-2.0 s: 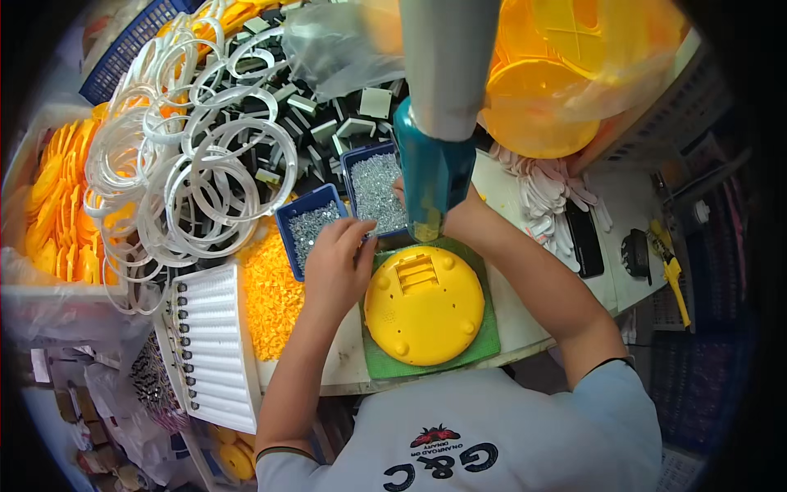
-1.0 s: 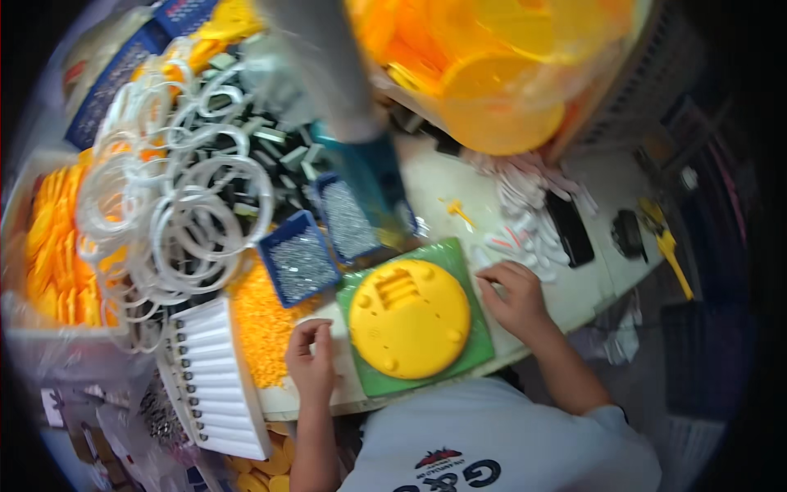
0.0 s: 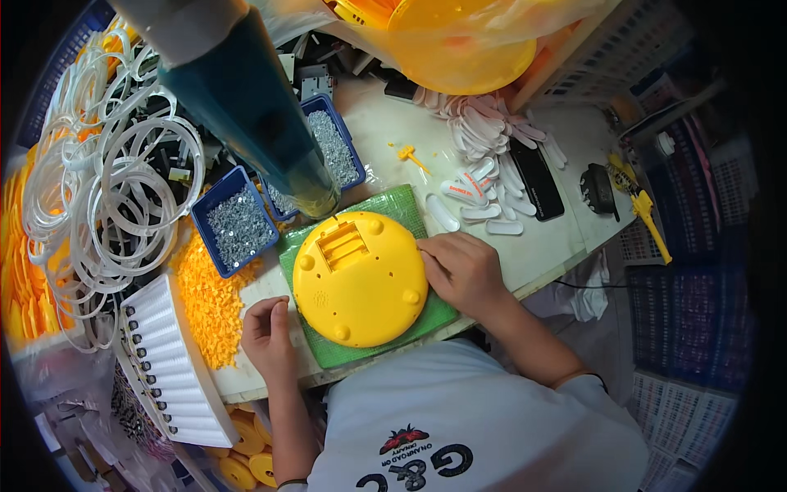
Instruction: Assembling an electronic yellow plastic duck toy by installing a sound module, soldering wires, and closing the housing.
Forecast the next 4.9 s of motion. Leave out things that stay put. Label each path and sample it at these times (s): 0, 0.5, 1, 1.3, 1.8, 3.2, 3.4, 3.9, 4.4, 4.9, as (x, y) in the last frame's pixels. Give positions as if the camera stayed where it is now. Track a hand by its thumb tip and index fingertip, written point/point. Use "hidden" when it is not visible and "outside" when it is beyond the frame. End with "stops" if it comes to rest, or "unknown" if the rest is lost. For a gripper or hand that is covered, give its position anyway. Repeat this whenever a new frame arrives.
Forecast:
round yellow toy housing: (360, 279) (360, 279) (360, 279) (360, 279) (360, 279) (372, 281) (378, 278) (381, 279) (381, 277) (388, 272)
teal electric screwdriver: (246, 111) (246, 111) (246, 111) (246, 111) (246, 111) (426, 121) (479, 172) (448, 213) (465, 231) (410, 284)
left hand: (280, 306)/(277, 300) (294, 292)/(294, 289) (287, 290)/(283, 272) (299, 172)/(297, 158) (290, 184)/(287, 180) (370, 230)/(355, 212) (385, 227)/(363, 213) (371, 237)/(366, 212) (380, 224)/(362, 214) (396, 224)/(373, 211)
right hand: (428, 254)/(425, 246) (392, 193)/(386, 182) (325, 158)/(325, 148) (374, 174)/(365, 167) (426, 319)/(425, 311) (404, 176)/(318, 169) (518, 189)/(375, 175) (443, 237)/(362, 234) (456, 268)/(324, 258) (362, 336)/(311, 324)

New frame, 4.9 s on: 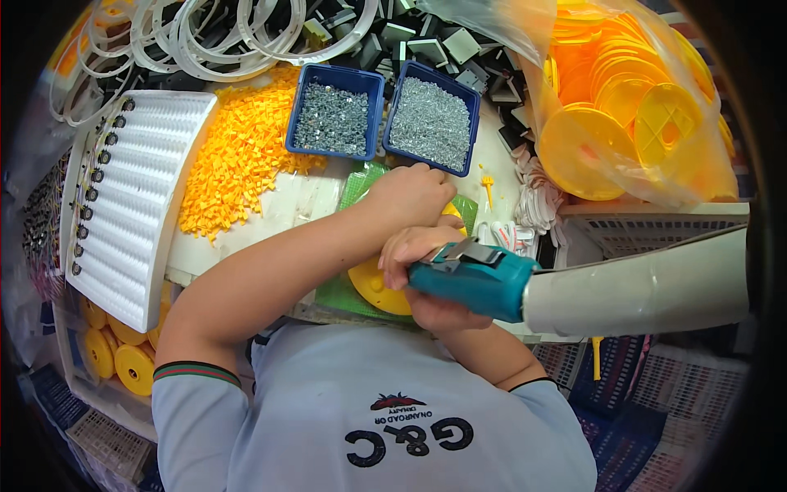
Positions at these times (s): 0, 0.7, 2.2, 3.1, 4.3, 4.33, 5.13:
teal electric screwdriver: (473, 278) (560, 245) (536, 243) (451, 191) (455, 146) (457, 147) (527, 178)
left hand: (452, 226)/(437, 202) (451, 221)/(438, 201) (441, 221)/(435, 201) (377, 241)/(360, 189) (399, 214)/(395, 170) (398, 214)/(395, 170) (451, 228)/(434, 200)
right hand: (452, 295)/(396, 256) (579, 282)/(521, 199) (565, 277)/(492, 203) (480, 220)/(369, 176) (494, 165)/(406, 131) (493, 166)/(405, 131) (551, 207)/(495, 148)

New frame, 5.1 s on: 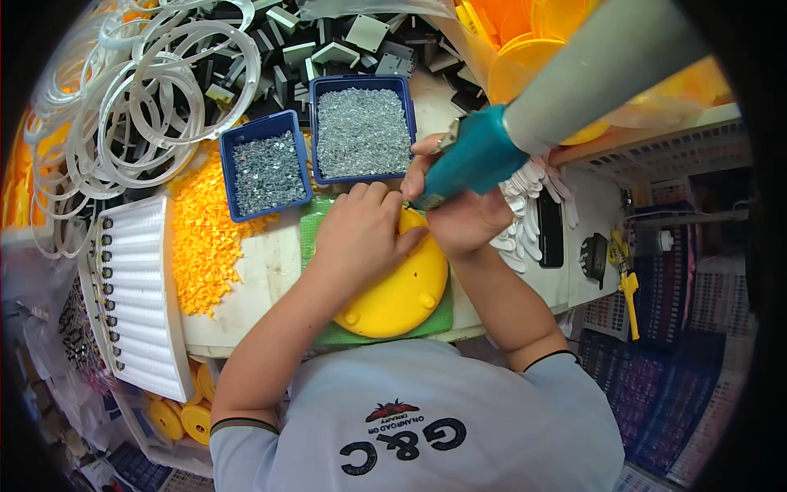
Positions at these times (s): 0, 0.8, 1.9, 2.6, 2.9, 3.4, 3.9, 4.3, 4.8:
round yellow toy housing: (384, 272) (381, 271) (382, 269) (378, 264) (376, 271) (371, 270) (384, 282) (385, 299) (396, 340)
teal electric screwdriver: (470, 157) (548, 199) (545, 312) (490, 306) (494, 311) (418, 339) (532, 141) (497, 101) (497, 101)
left hand: (420, 231)/(394, 207) (416, 235)/(400, 206) (411, 301)/(417, 269) (418, 306)/(420, 269) (367, 326)/(375, 274) (363, 321)/(371, 280) (369, 329)/(372, 287) (340, 326)/(332, 266) (364, 365)/(374, 353)
right hand: (504, 187)/(421, 138) (579, 243)/(492, 155) (570, 348)/(497, 276) (511, 340)/(448, 285) (519, 350)/(424, 290) (436, 381)/(357, 330) (566, 248)/(467, 147) (456, 287)/(435, 253) (482, 278)/(438, 263)

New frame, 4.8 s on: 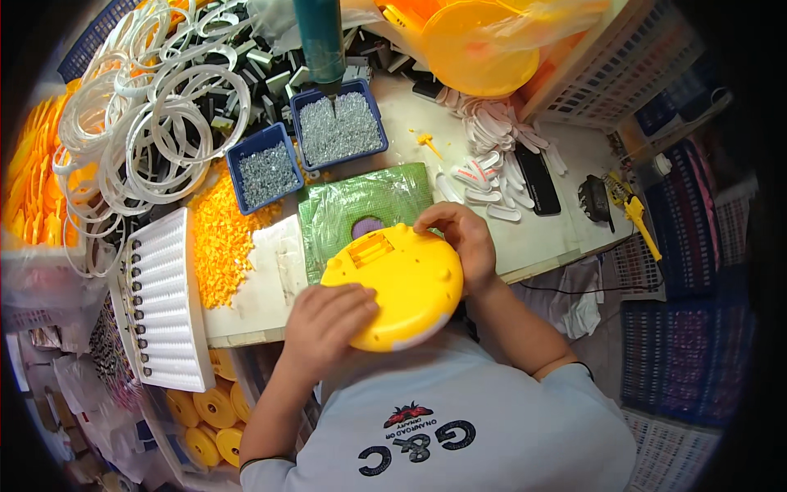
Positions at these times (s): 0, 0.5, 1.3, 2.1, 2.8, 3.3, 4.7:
round yellow toy housing: (391, 288) (361, 329) (221, 419) (180, 356) hidden hidden hidden
left hand: (369, 327)/(372, 305) (356, 363)/(339, 338) (229, 423)/(234, 430) (196, 363)/(189, 363) (108, 323)/(94, 321) (99, 284)/(83, 275) (36, 214)/(34, 210)
right hand: (465, 219)/(424, 218) (449, 217)/(427, 223) (349, 261)/(347, 255) (362, 262)/(357, 256) (333, 302)/(333, 295) (334, 303)/(337, 297) (346, 287)/(349, 286)

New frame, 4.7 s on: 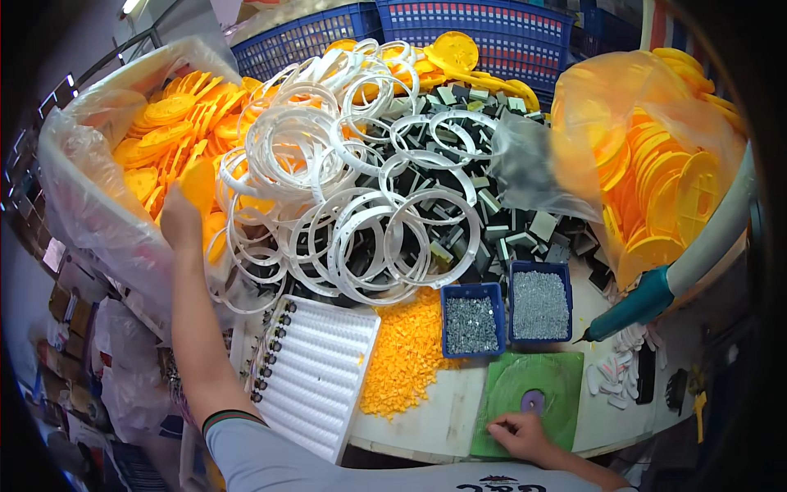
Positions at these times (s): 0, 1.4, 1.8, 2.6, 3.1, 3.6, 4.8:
round yellow base plate: (198, 188) (515, 413) (525, 414) stops
black square module: hidden (580, 294) (574, 344) (554, 355) (526, 413) stops
left hand: (179, 193)/(177, 186) (492, 395)/(496, 375) (502, 388)/(507, 368) (493, 397)/(498, 377) (517, 437)/(523, 391) (515, 434)/(523, 395) (441, 414)/(434, 386)
right hand: (490, 430)/(489, 428) (578, 299)/(580, 295) (563, 359)/(566, 349) (559, 350)/(561, 344) (534, 417)/(537, 410) (527, 419)/(532, 411) (525, 429)/(527, 422)

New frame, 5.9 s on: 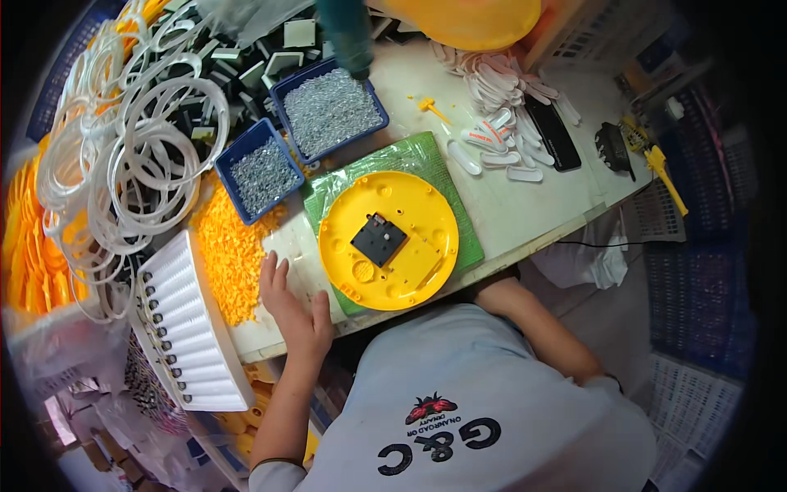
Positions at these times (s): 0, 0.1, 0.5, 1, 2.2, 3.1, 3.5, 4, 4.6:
left hand: (319, 293)/(281, 263) (324, 291)/(285, 261) (342, 291)/(300, 260) (340, 293)/(299, 262) (328, 130)/(321, 125) (356, 247)/(352, 239) (358, 247)/(352, 241) (357, 249)/(354, 239) (346, 221)/(346, 205)
right hand: (465, 284)/(462, 272) (477, 307)/(474, 296) (478, 239)/(481, 240) (432, 175)/(433, 171) (369, 113)/(369, 106) (397, 202)/(385, 195) (392, 207)/(385, 198) (386, 213)/(384, 206) (391, 224)/(388, 213)

